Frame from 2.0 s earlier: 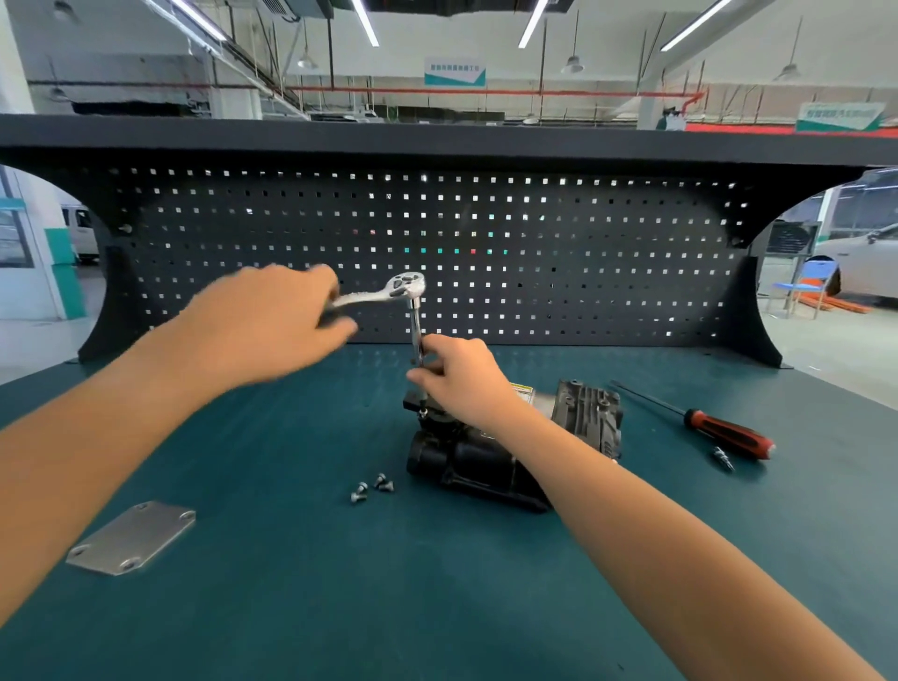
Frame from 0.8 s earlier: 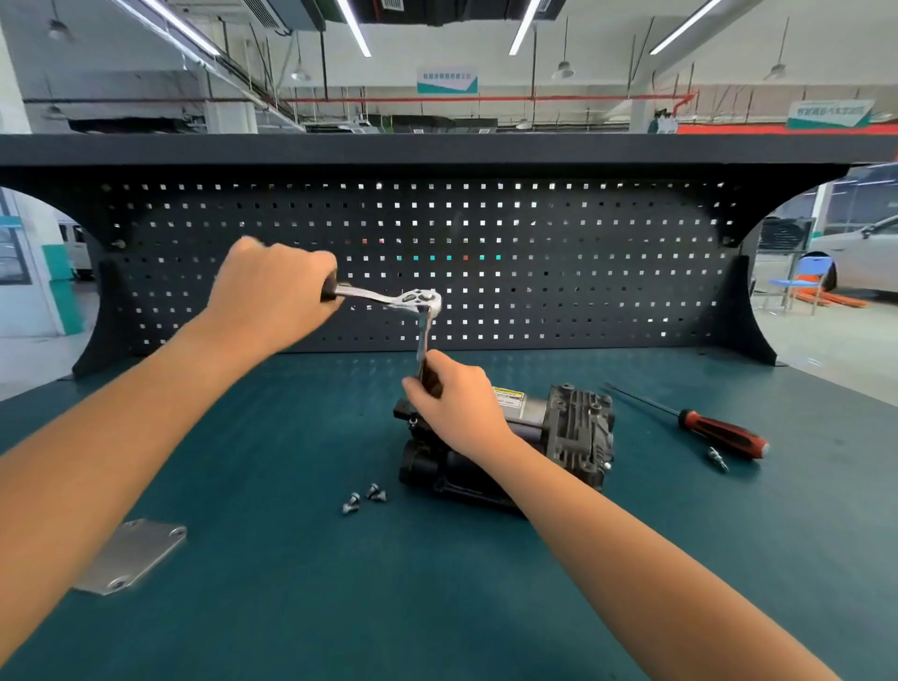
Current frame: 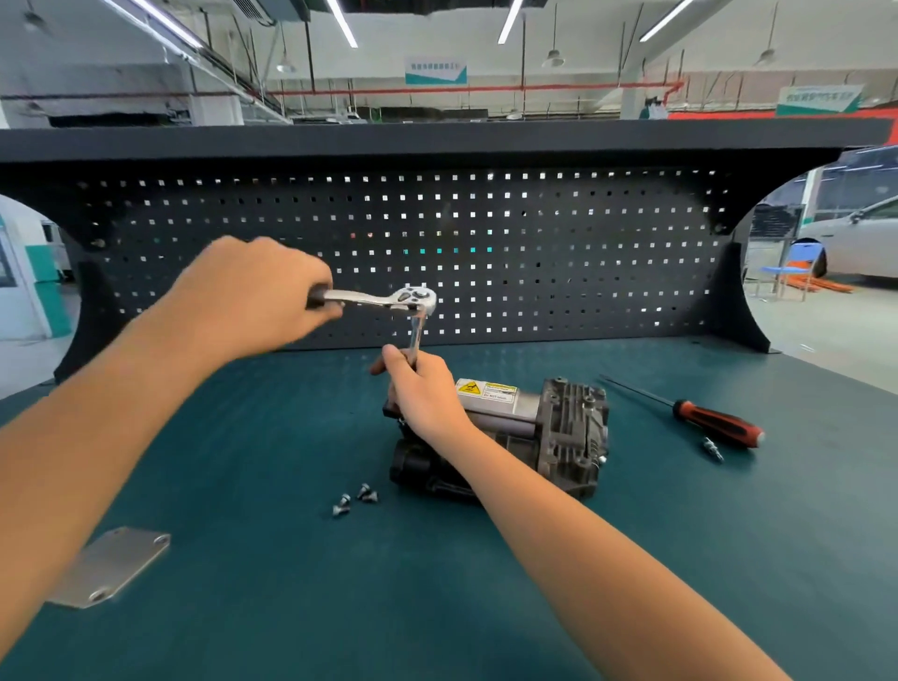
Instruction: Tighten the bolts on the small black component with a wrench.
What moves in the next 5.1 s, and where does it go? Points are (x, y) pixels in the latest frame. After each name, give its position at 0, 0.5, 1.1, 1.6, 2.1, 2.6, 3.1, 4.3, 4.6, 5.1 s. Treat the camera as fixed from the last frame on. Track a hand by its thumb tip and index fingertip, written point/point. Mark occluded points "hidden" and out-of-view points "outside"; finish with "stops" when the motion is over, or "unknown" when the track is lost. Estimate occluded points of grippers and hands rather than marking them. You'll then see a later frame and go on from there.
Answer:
ratchet wrench with extension: (370, 299) (355, 305) (353, 294) (346, 302) (368, 316) (360, 286) (370, 318) (363, 297) (364, 330) (359, 312)
black and silver air pump: (502, 433) (502, 433) (502, 433) (502, 433) (502, 433) (502, 433) (502, 433) (502, 433) (502, 433) (497, 457)
left hand: (341, 298)/(312, 299) (361, 342)/(303, 327) (332, 277)/(282, 294) (316, 276)/(281, 302) (361, 335)/(332, 311) (312, 269)/(303, 270) (357, 329)/(325, 319) (332, 280)/(302, 280) (361, 350)/(342, 309) (333, 301)/(310, 303)
right hand: (385, 343)/(371, 374) (372, 356)/(376, 378) (391, 373)/(403, 388) (388, 378)/(400, 393) (392, 374)/(399, 376) (400, 377)/(393, 361) (386, 370)/(386, 381) (390, 382)/(403, 388) (386, 386)/(404, 402) (408, 458)/(431, 370)

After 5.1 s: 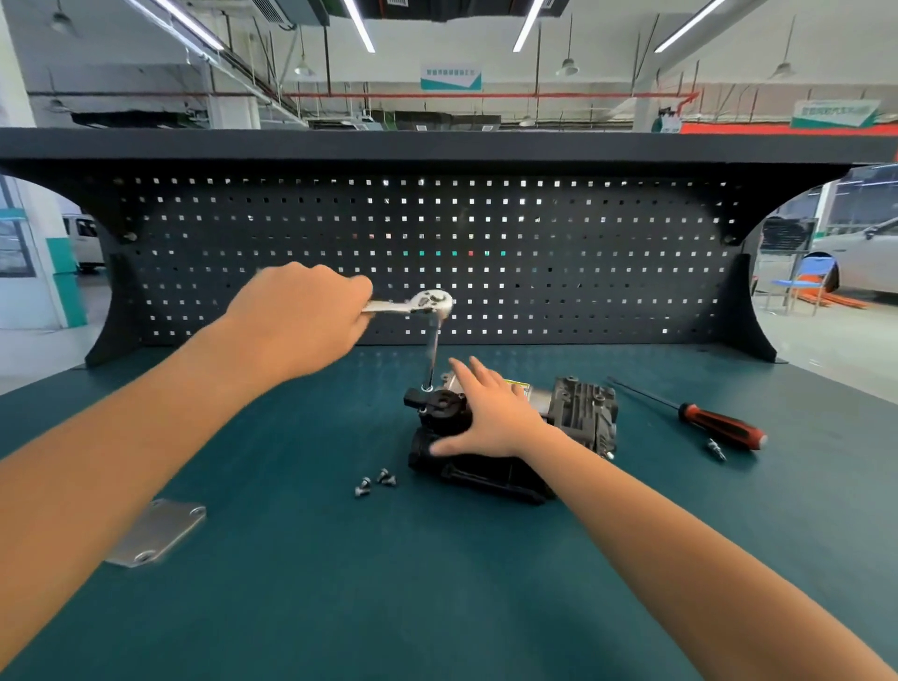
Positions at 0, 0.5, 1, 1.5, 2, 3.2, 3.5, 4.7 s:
ratchet wrench with extension: (390, 306) (374, 322) (352, 319) (355, 385) (372, 329) (357, 320) (448, 389) (480, 401)
black and silver air pump: (514, 444) (513, 441) (516, 439) (516, 435) (522, 433) (526, 429) stops
left hand: (368, 295)/(345, 297) (369, 322)/(337, 359) (351, 301)/(290, 333) (357, 381)/(360, 414) (376, 341)/(311, 348) (353, 324)/(318, 346) (418, 423)/(415, 454) (474, 424)/(498, 436)
right hand: (427, 446)/(449, 364) (409, 430)/(421, 342) (438, 450)/(435, 392) (424, 430)/(442, 375) (432, 432)/(434, 395) (425, 433)/(430, 396) stops

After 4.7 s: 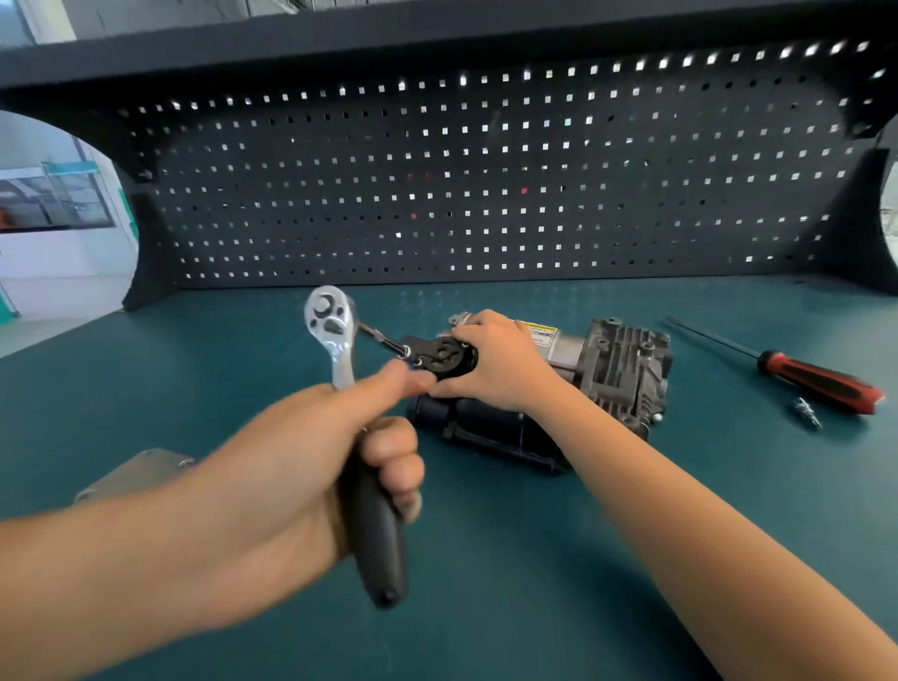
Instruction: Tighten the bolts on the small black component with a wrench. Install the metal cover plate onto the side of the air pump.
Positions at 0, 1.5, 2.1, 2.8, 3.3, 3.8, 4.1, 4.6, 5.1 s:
ratchet wrench with extension: (344, 379) (202, 329) (266, 453) (187, 526) stops
black and silver air pump: (544, 390) (532, 398) (528, 389) (551, 403) (565, 405) (506, 392) (494, 379) (507, 380) (543, 404)
left hand: (426, 393)/(473, 407) (233, 352)/(264, 356) (297, 444)/(270, 471) (541, 464)/(492, 358) (572, 478)/(556, 398) (541, 423)/(507, 369) (530, 420)/(507, 359) (476, 421)/(493, 373) (460, 408)/(479, 372)
right hand: (423, 386)/(440, 341) (424, 362)/(439, 316) (591, 316)/(580, 321) (651, 341)/(665, 369) (690, 379)/(679, 400) (537, 410)/(527, 448) (541, 299)/(536, 297) (540, 330)/(531, 334) (575, 360)/(599, 360)

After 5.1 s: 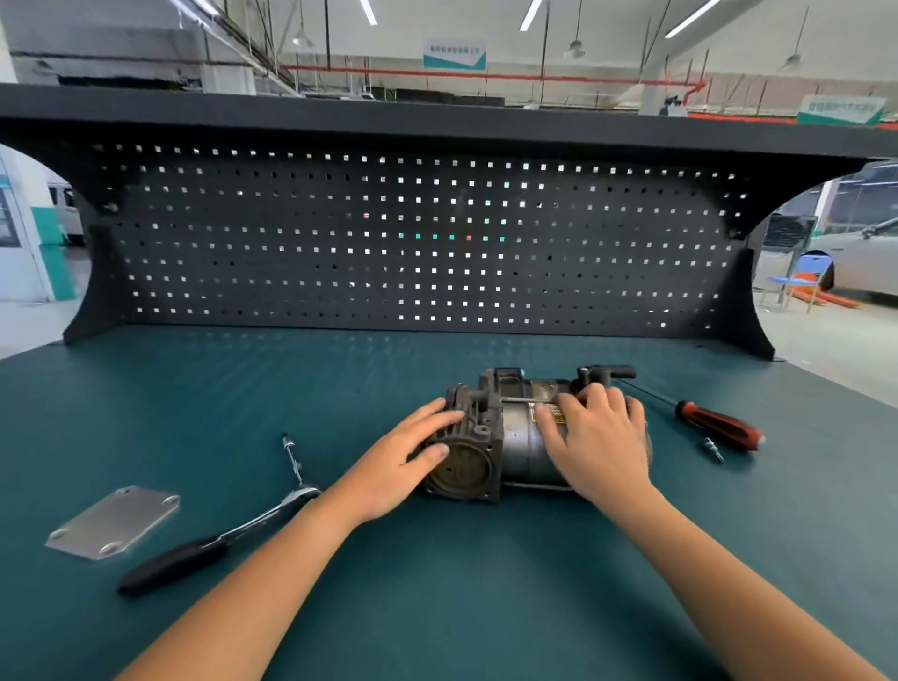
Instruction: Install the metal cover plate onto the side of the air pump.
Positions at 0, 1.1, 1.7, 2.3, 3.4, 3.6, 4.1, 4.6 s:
black and silver air pump: (525, 438) (542, 432) stops
metal cover plate: (114, 521) (122, 518) (469, 433) (450, 459) (463, 467) (461, 468) (463, 472) (458, 465)
small silver bolt: (345, 483) (345, 483) hidden hidden hidden (420, 453) hidden hidden
left hand: (448, 444)/(468, 411) (133, 536)/(88, 482) (456, 463)/(453, 372) (434, 457)/(427, 412) (372, 446)/(373, 447) (419, 462)/(423, 455) (444, 473)/(443, 466) (434, 451)/(428, 441)
right hand: (543, 403)/(559, 404) (545, 431)/(548, 401) (466, 496)/(492, 401) (469, 478)/(483, 395) (489, 492)/(482, 430) (483, 482)/(482, 435) (474, 465)/(472, 452) (467, 465)/(467, 440)

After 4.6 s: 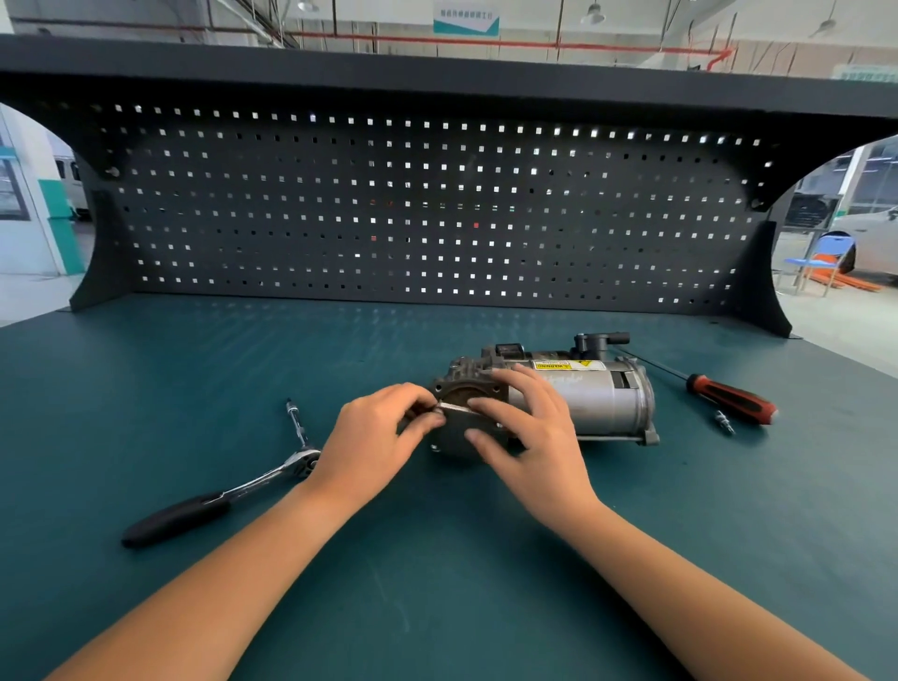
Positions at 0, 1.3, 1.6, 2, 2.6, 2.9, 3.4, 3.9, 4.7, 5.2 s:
left hand: (438, 415)/(433, 406) (431, 395)/(437, 387) (445, 390)/(434, 366) (443, 393)/(440, 377) (445, 394)/(436, 398) (444, 394)/(423, 395) (429, 409)/(430, 401) (428, 408)/(434, 399) (432, 403)/(437, 389) (440, 400)/(431, 383)
right hand: (472, 430)/(472, 405) (484, 423)/(493, 414) (500, 403)/(508, 380) (491, 410)/(504, 355) (468, 446)/(485, 354) (478, 440)/(493, 355) (476, 441)/(490, 357) (479, 442)/(491, 361) (483, 450)/(493, 370) (477, 442)/(489, 359)

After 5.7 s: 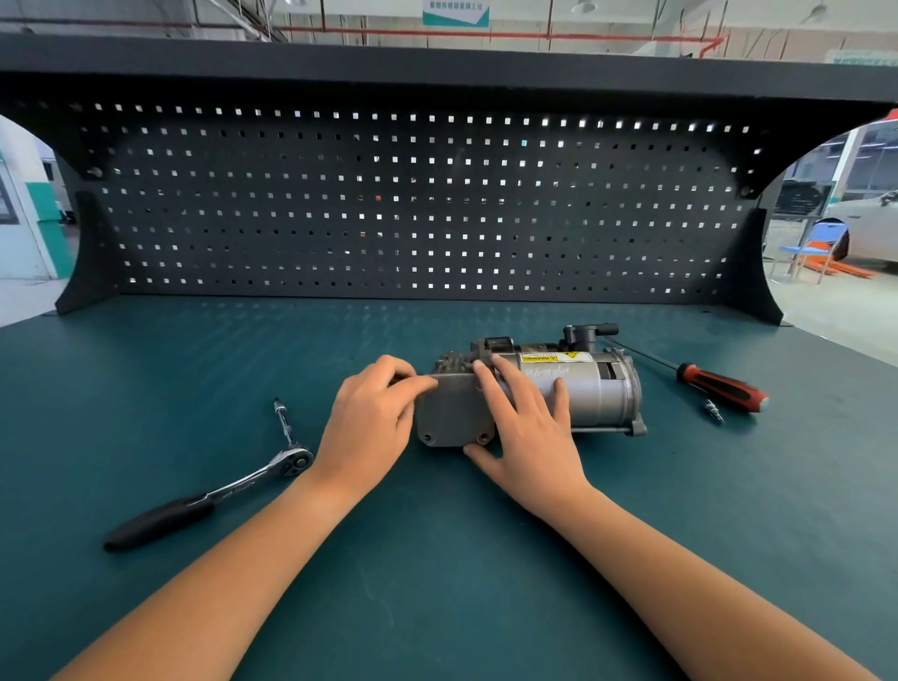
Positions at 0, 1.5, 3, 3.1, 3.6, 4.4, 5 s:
metal cover plate: (453, 410) (439, 418) (467, 427) (467, 427) (452, 409) stops
small silver bolt: hidden (364, 433) (364, 433) (364, 433) (388, 434) (426, 434) (425, 435)
left hand: (408, 401)/(428, 384) (366, 439)/(352, 436) (479, 376)/(479, 382) (480, 380)/(471, 383) (429, 415)/(407, 355) (431, 424)/(415, 421) (431, 420)/(415, 419)
right hand: (468, 439)/(478, 356) (454, 427)/(497, 346) (481, 399)/(502, 363) (484, 402)/(498, 367) (485, 396)/(492, 388) (480, 394)/(502, 389) (479, 426)/(493, 416)

